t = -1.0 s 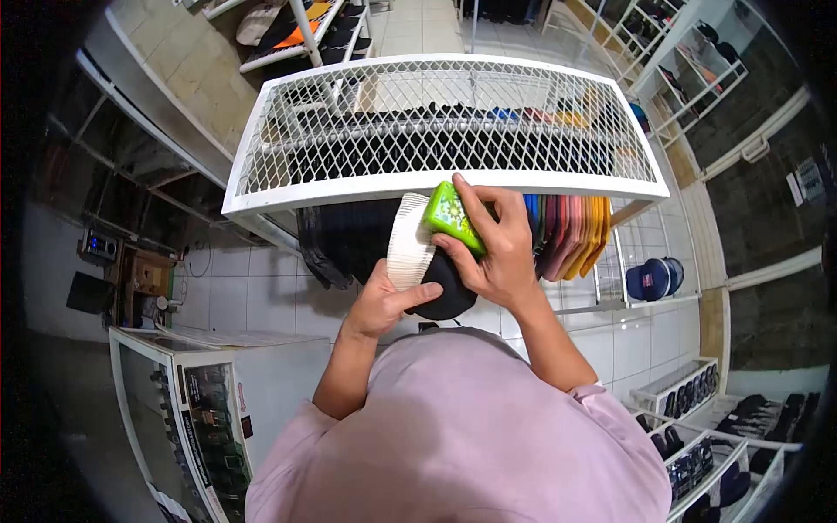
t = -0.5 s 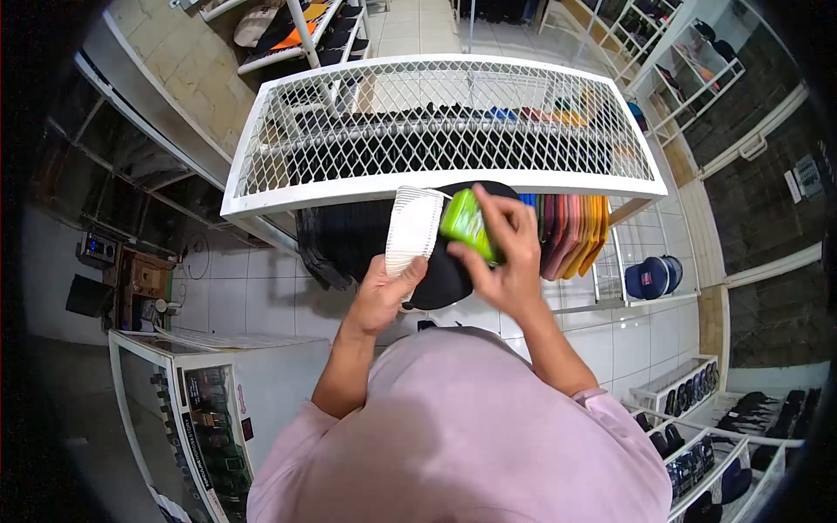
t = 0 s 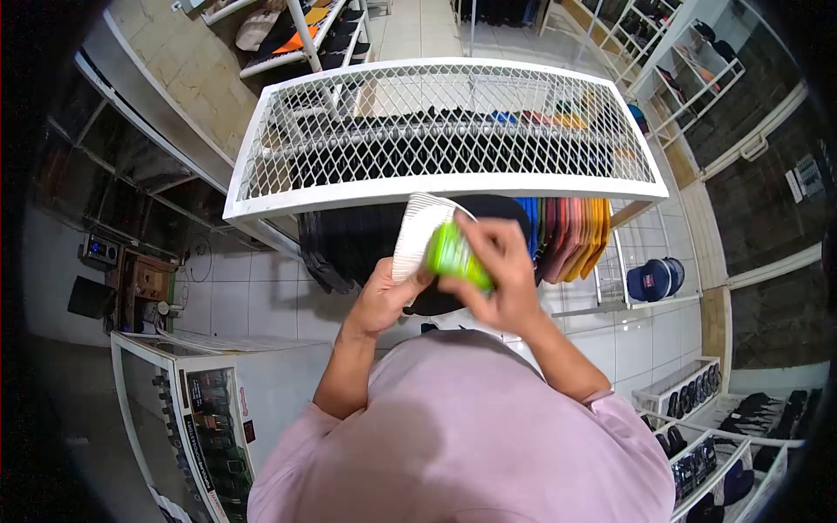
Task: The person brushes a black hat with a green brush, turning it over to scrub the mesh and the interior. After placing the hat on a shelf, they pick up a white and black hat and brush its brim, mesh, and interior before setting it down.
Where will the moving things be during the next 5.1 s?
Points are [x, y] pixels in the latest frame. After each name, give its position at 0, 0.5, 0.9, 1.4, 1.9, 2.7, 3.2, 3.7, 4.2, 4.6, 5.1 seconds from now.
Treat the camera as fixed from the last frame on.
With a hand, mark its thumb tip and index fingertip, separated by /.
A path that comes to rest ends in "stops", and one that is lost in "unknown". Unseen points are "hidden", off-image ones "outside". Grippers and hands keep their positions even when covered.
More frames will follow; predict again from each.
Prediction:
black and white mesh cap: [447, 248] [442, 258] [448, 226] [452, 254] [440, 238] [467, 276] [454, 259] [450, 235] [431, 193] [386, 219] [385, 222]
green scrub brush: [456, 258] [447, 250] [433, 295] [466, 203] [500, 234] [514, 236] [520, 235] [551, 245] [531, 181] [483, 188] [386, 184]
left hand: [430, 269]/[444, 260] [433, 263]/[445, 270] [407, 233]/[431, 231] [428, 258]/[445, 249] [400, 243]/[419, 222] [428, 239]/[447, 234] [388, 216]/[420, 209] [382, 228]/[409, 224] [361, 243]/[346, 214] [348, 225]/[350, 231] [358, 230]/[356, 240]
right hand: [449, 267]/[466, 206] [443, 273]/[451, 211] [442, 306]/[434, 258] [456, 226]/[473, 168] [482, 254]/[505, 204] [502, 264]/[505, 205] [506, 259]/[515, 208] [506, 273]/[555, 202] [499, 196]/[505, 165] [459, 209]/[456, 173] [380, 211]/[402, 136]

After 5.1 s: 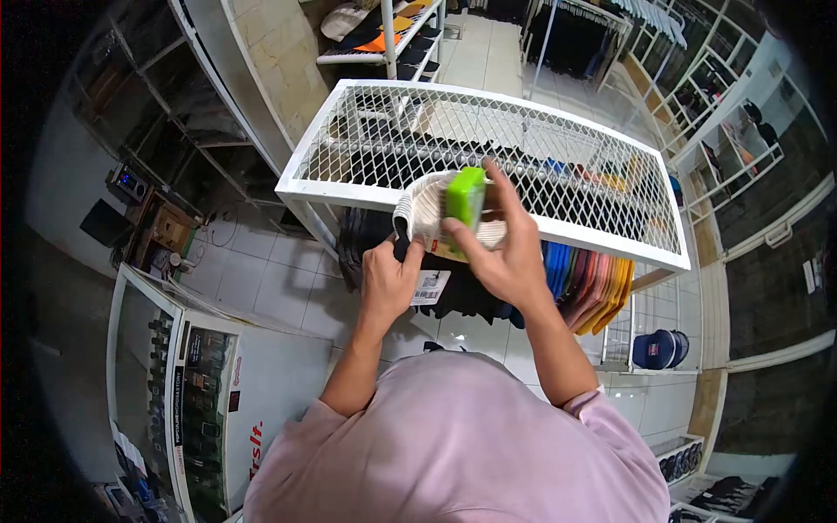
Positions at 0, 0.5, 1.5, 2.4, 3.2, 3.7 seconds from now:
black and white mesh cap: [445, 235] [464, 269] [476, 260] [487, 255] stops
green scrub brush: [464, 201] [461, 219] [509, 220] [530, 224] [527, 226] [519, 250]
left hand: [420, 236]/[411, 245] [437, 253]/[427, 260] [444, 254]/[436, 255] [455, 266]/[448, 241] [458, 268]/[452, 242] [450, 260]/[440, 236]
right hand: [454, 223]/[487, 163] [455, 229]/[479, 178] [492, 221]/[525, 188] [511, 216]/[555, 209] [520, 216]/[562, 212] [521, 261]/[536, 220]

